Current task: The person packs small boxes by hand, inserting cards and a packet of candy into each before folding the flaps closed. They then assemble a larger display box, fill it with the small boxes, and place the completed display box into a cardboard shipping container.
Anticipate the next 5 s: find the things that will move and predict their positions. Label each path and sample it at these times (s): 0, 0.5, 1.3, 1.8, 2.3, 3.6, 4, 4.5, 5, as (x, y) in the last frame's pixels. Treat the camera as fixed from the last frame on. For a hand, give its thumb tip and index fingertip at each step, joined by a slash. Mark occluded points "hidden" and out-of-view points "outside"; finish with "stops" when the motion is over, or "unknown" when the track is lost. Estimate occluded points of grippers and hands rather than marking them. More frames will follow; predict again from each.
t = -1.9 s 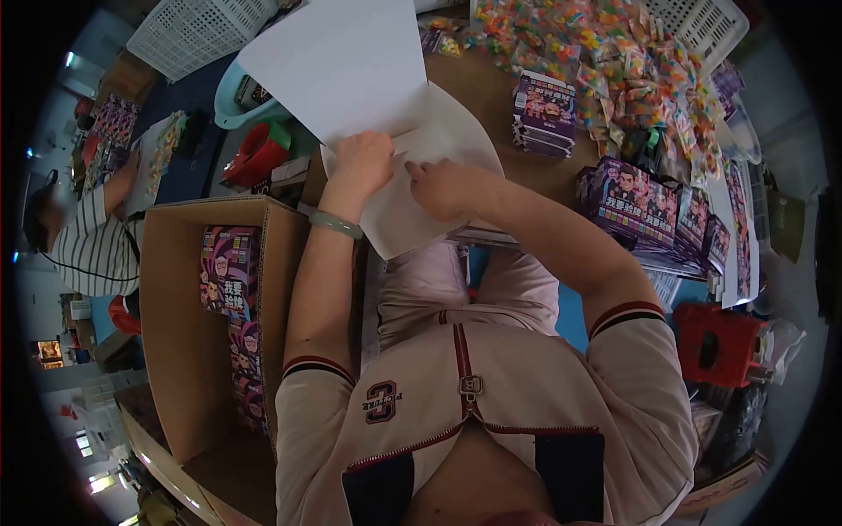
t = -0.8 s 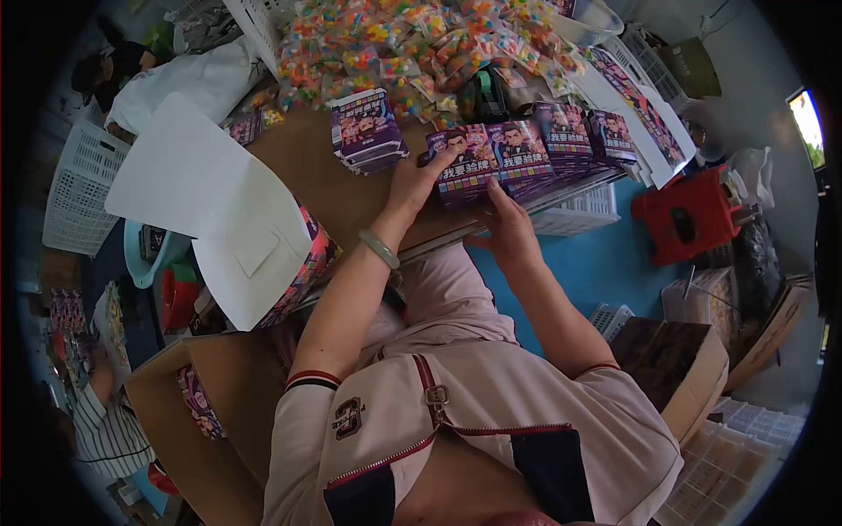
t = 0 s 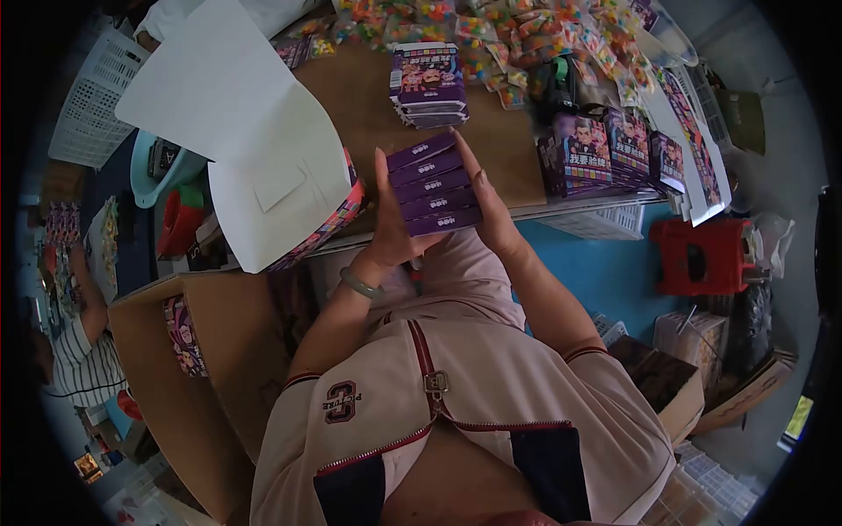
stack of small purple boxes: (433, 184) (419, 282) (259, 173) (254, 174) (251, 167) stops
stack of small purple boxes: (579, 154) (579, 154) (579, 154) (579, 154) (581, 163) (420, 261) (254, 214) (262, 214) (273, 219)
left hand: (454, 229)/(383, 149) (350, 273)/(404, 199) (261, 224)/(227, 200) (321, 187)/(287, 151) (579, 149)/(549, 141) (366, 238)/(402, 163) (268, 267)/(245, 245) (279, 291)/(264, 281) (191, 216)/(201, 205)
right hand: (480, 169)/(453, 134) (433, 286)/(320, 200) (273, 199)/(234, 155) (520, 195)/(518, 182) (608, 174)/(599, 170) (464, 261)/(369, 171) (272, 220)/(211, 170) (274, 236)/(229, 185) (249, 133)/(268, 96)

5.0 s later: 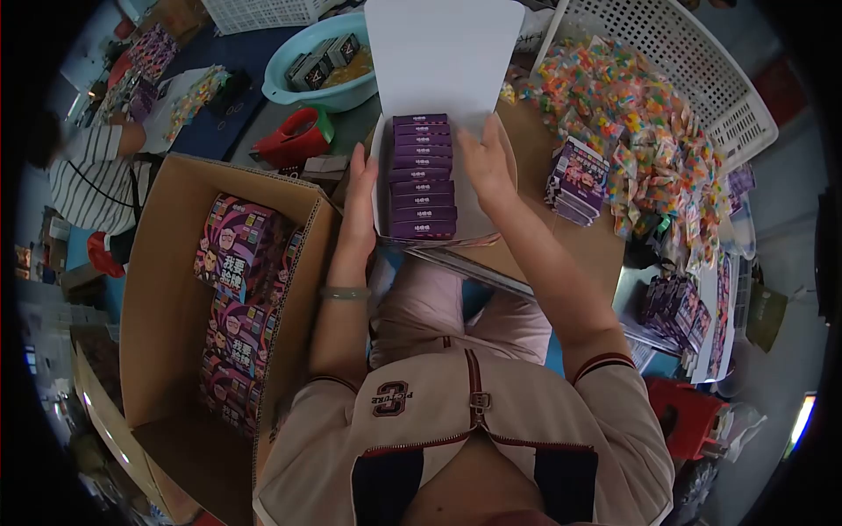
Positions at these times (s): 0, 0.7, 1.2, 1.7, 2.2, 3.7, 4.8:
stack of small purple boxes: (668, 306) (668, 306) (672, 310) (652, 292) (599, 256) (535, 292) (465, 124)
left hand: (361, 148)/(358, 145) (628, 253)/(629, 230) (676, 302)/(667, 294) (651, 302)/(673, 259) (580, 285)/(617, 224) (515, 279)/(577, 220) (436, 148)/(439, 121)
right hand: (456, 126)/(478, 107) (662, 320)/(657, 312) (686, 331)/(675, 325) (648, 322)/(654, 306) (603, 292)/(611, 281) (576, 280)/(535, 172) (495, 140)/(482, 71)

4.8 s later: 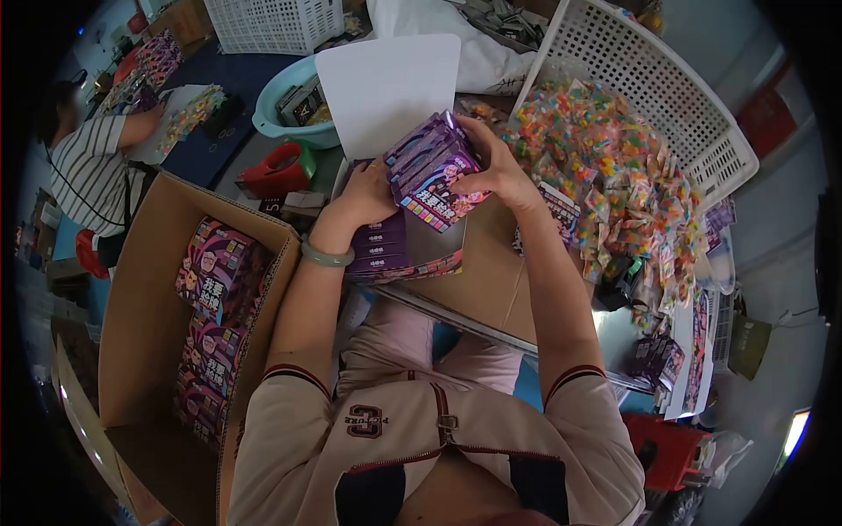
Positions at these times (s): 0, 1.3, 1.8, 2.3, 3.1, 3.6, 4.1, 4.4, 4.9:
stack of small purple boxes: (434, 171) (434, 195) (437, 194) (439, 194) (429, 185) (431, 183) (422, 179) stops
stack of small purple boxes: (659, 360) (659, 360) (659, 360) (659, 360) (659, 360) (659, 360) (659, 360) (653, 360) (628, 353)
left hand: (406, 193)/(411, 166) (424, 188)/(417, 160) (420, 217)/(427, 175) (422, 214)/(428, 166) (408, 220)/(394, 161) (410, 210)/(411, 150) (447, 204)/(461, 159) (631, 352)/(629, 320) (626, 353)/(625, 303)
right hand: (457, 190)/(451, 120) (438, 162)/(438, 158) (439, 163)/(435, 162) (438, 168)/(436, 165) (427, 210)/(423, 161) (430, 214)/(415, 159) (687, 332)/(701, 332) (667, 356)/(655, 363) (617, 370)/(639, 349)

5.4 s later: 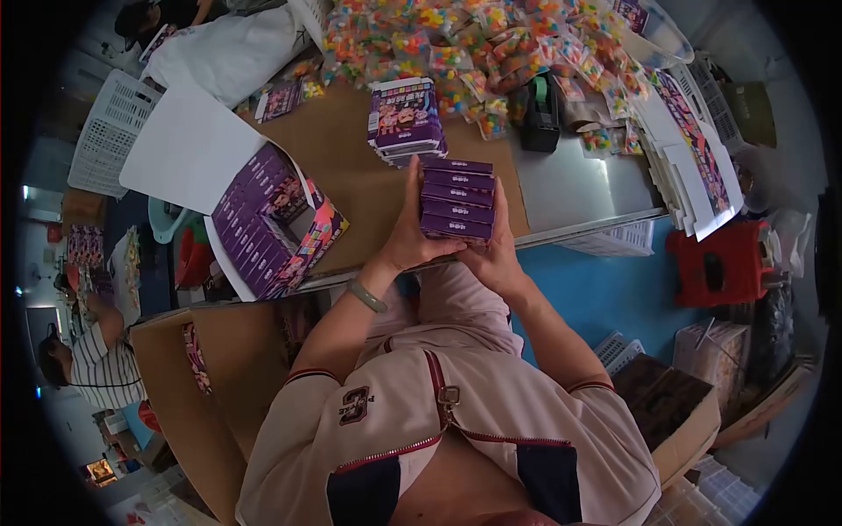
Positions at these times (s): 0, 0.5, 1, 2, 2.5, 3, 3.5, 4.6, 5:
stack of small purple boxes: (457, 200) (420, 303) (251, 198) (275, 203) (275, 210) (296, 215) stops
left hand: (465, 244)/(417, 155) (358, 286)/(405, 243) (282, 245)/(270, 224) (264, 250)/(224, 224) (261, 250)/(223, 224) (278, 258)/(252, 231) (258, 261)/(239, 239) (265, 224)/(259, 211) (255, 240)/(250, 221)
right hand: (457, 243)/(495, 175) (457, 298)/(337, 258) (265, 213)/(219, 163) (283, 201)/(237, 172) (284, 202)/(238, 175) (283, 244)/(269, 204) (283, 229)/(265, 195) (285, 191)/(285, 182) (292, 180)/(275, 171)

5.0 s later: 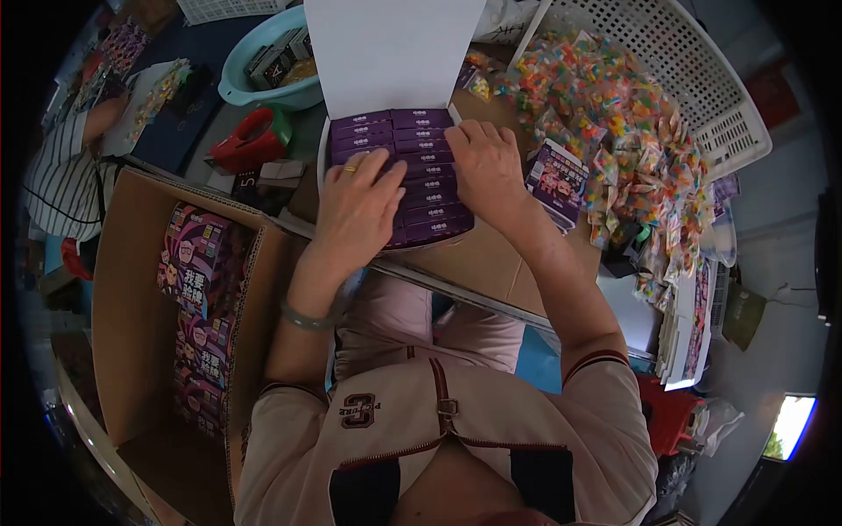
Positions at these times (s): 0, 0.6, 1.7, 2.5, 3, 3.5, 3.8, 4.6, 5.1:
large printed display box with white interior: (397, 175) (397, 175) (397, 175) (398, 180) (430, 181) (436, 176) stops
stack of small purple boxes: (362, 134) (362, 134) (362, 134) (362, 134) (399, 142) hidden hidden hidden hidden
stack of small purple boxes: (364, 201) (364, 201) (364, 201) (364, 201) (410, 209) hidden hidden hidden hidden
stack of small purple boxes: (424, 133) (424, 133) (424, 133) (424, 133) (443, 134) hidden hidden hidden hidden
stack of small purple boxes: (434, 204) (434, 204) (434, 204) (434, 204) (464, 205) hidden hidden hidden hidden
left hand: (400, 199)/(405, 175) (391, 215)/(401, 167) (442, 306)/(500, 285) (374, 209)/(348, 157) (377, 182)/(328, 132) (387, 153)/(374, 121) (379, 223)/(402, 200) (412, 226)/(410, 203) (414, 243)/(419, 227)
right hand: (466, 171)/(453, 147) (406, 211)/(418, 158) (498, 308)/(486, 279) (433, 196)/(442, 148) (491, 163)/(487, 120) (483, 147)/(473, 122) (504, 224)/(483, 201) (484, 227)/(485, 193) (480, 245)/(479, 222)

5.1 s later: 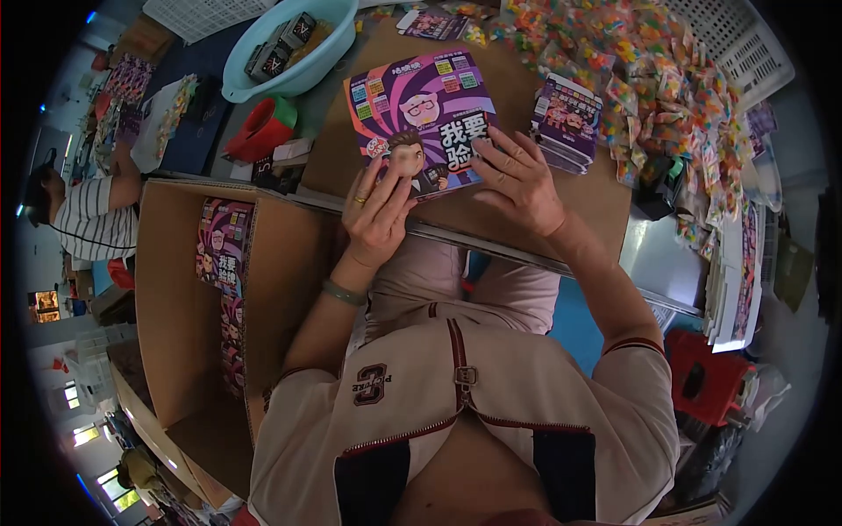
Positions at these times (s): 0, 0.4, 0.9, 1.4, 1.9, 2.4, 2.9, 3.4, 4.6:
large printed display box with white interior: (424, 125) (449, 123) (448, 123) (453, 124) (424, 121) (401, 116) (390, 116) (370, 139) (195, 343)
left hand: (409, 195)/(409, 177) (428, 181)/(434, 171) (431, 180)/(434, 168) (437, 180)/(433, 166) (435, 181)/(428, 168) (429, 181)/(425, 168) (431, 186)/(439, 165) (459, 173)/(447, 167) (150, 379)/(159, 370)
right hand: (481, 189)/(472, 164) (629, 167)/(639, 157) (680, 192)/(671, 191) (659, 211)/(659, 210) (588, 209)/(579, 205) (453, 172)/(445, 184) (448, 162)/(447, 181) (503, 198)/(507, 199) (488, 216)/(478, 183)

